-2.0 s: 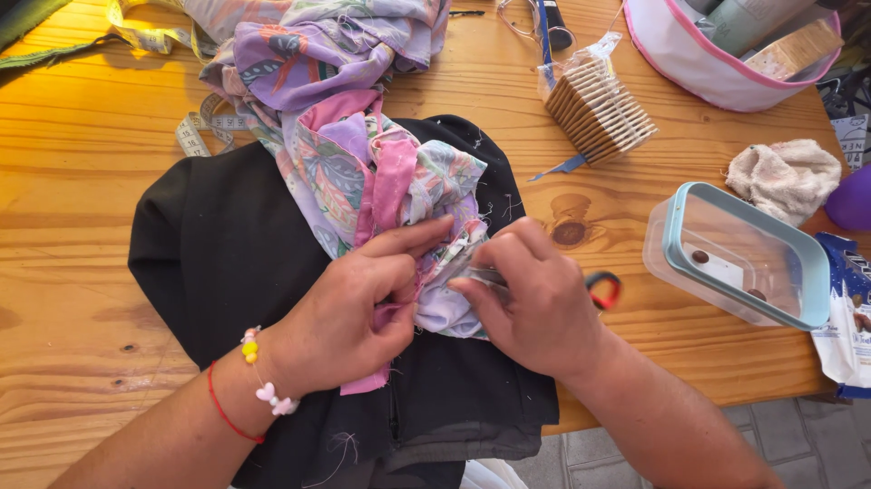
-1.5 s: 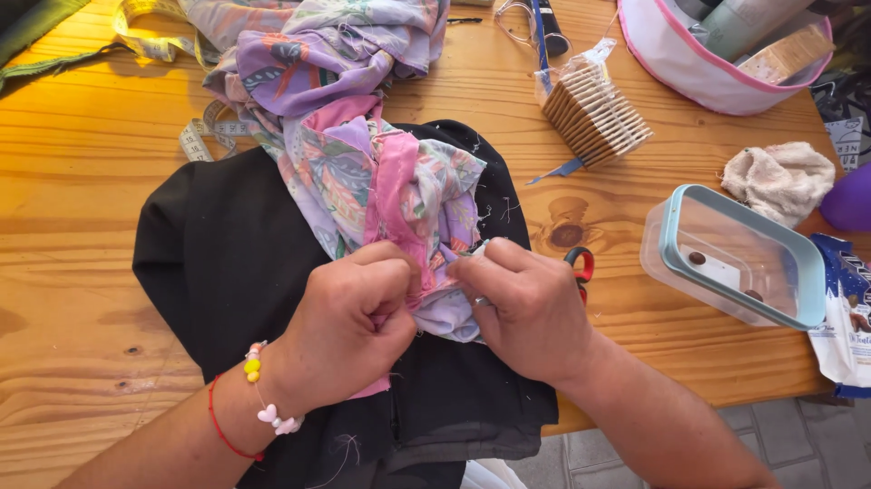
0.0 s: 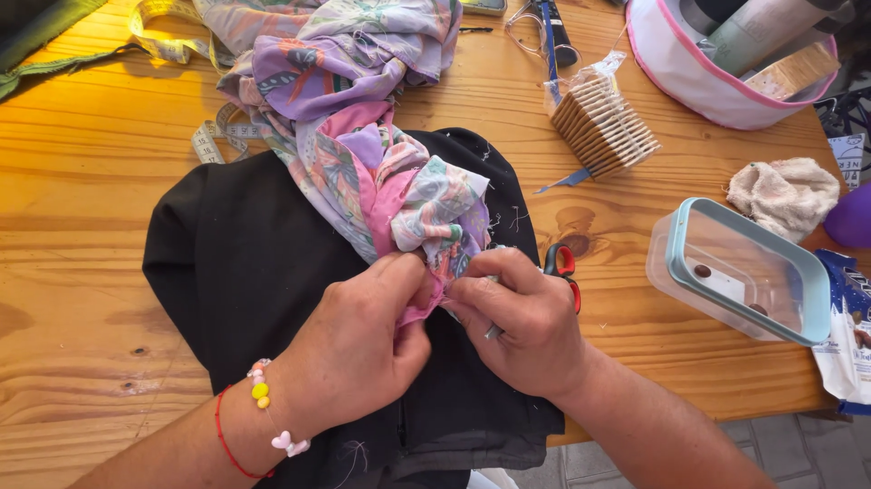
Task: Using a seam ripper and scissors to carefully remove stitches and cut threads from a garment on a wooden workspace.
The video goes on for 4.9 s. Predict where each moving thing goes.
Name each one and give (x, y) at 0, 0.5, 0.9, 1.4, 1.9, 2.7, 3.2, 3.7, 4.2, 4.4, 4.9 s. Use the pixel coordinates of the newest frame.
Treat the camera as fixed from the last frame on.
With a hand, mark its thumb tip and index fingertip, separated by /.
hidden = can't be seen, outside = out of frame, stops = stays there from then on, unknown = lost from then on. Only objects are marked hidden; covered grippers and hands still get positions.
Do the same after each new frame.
pastel floral garment with pink trim: (378, 174) (366, 171) (358, 172) (360, 171) (365, 167) (374, 169) (380, 172) stops
red and black scissors: (553, 285) (546, 289) (554, 290) (552, 288) (550, 286) (553, 283) (571, 279) (606, 265) (590, 271) (601, 295) (591, 297)
left hand: (404, 325)/(412, 314) (435, 295)/(432, 295) (422, 289)/(427, 303) (418, 295)/(441, 289) (424, 289)/(436, 287) (431, 291)/(438, 298) (435, 313)/(434, 330) (434, 301)/(437, 315) (428, 297)/(433, 310) stops
right hand: (451, 294)/(453, 288) (454, 294)/(447, 292) (437, 299)/(447, 286) (442, 292)/(443, 281) (441, 302)/(444, 278) (460, 281)/(454, 280) (480, 268)/(462, 260) (545, 278)/(543, 191) (489, 289)/(457, 273) (480, 289)/(477, 287) (471, 292)/(466, 290)

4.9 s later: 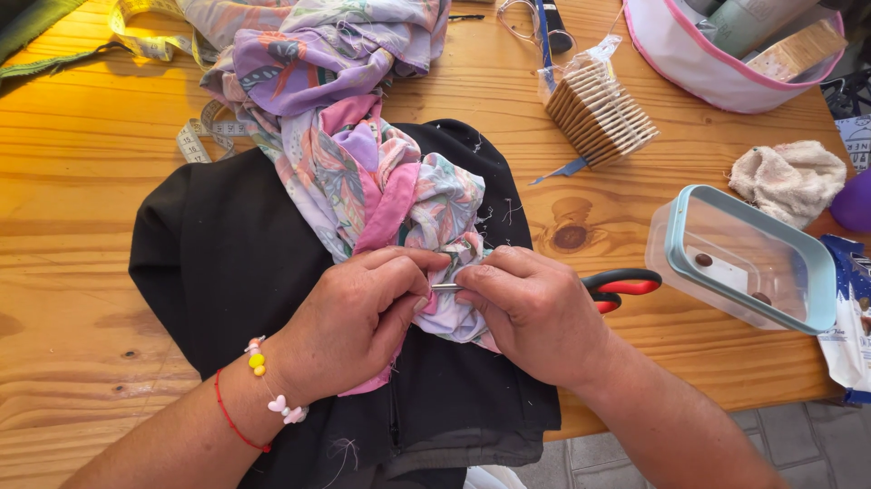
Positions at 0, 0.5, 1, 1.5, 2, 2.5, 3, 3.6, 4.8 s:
left hand: (420, 292)/(424, 306) (421, 294)/(416, 308) (423, 297)/(413, 313) (423, 296)/(412, 315) (419, 295)/(412, 316) (420, 302)/(414, 319) (420, 303)/(414, 321) (403, 306)/(411, 324) (413, 306)/(410, 323)
right hand: (466, 285)/(461, 282) (464, 287)/(464, 289) (461, 291)/(472, 295) (463, 289)/(474, 300) (476, 280)/(482, 291) (463, 294)/(471, 296) (466, 295)/(463, 295) (478, 284)/(494, 299) (462, 294)/(485, 305)

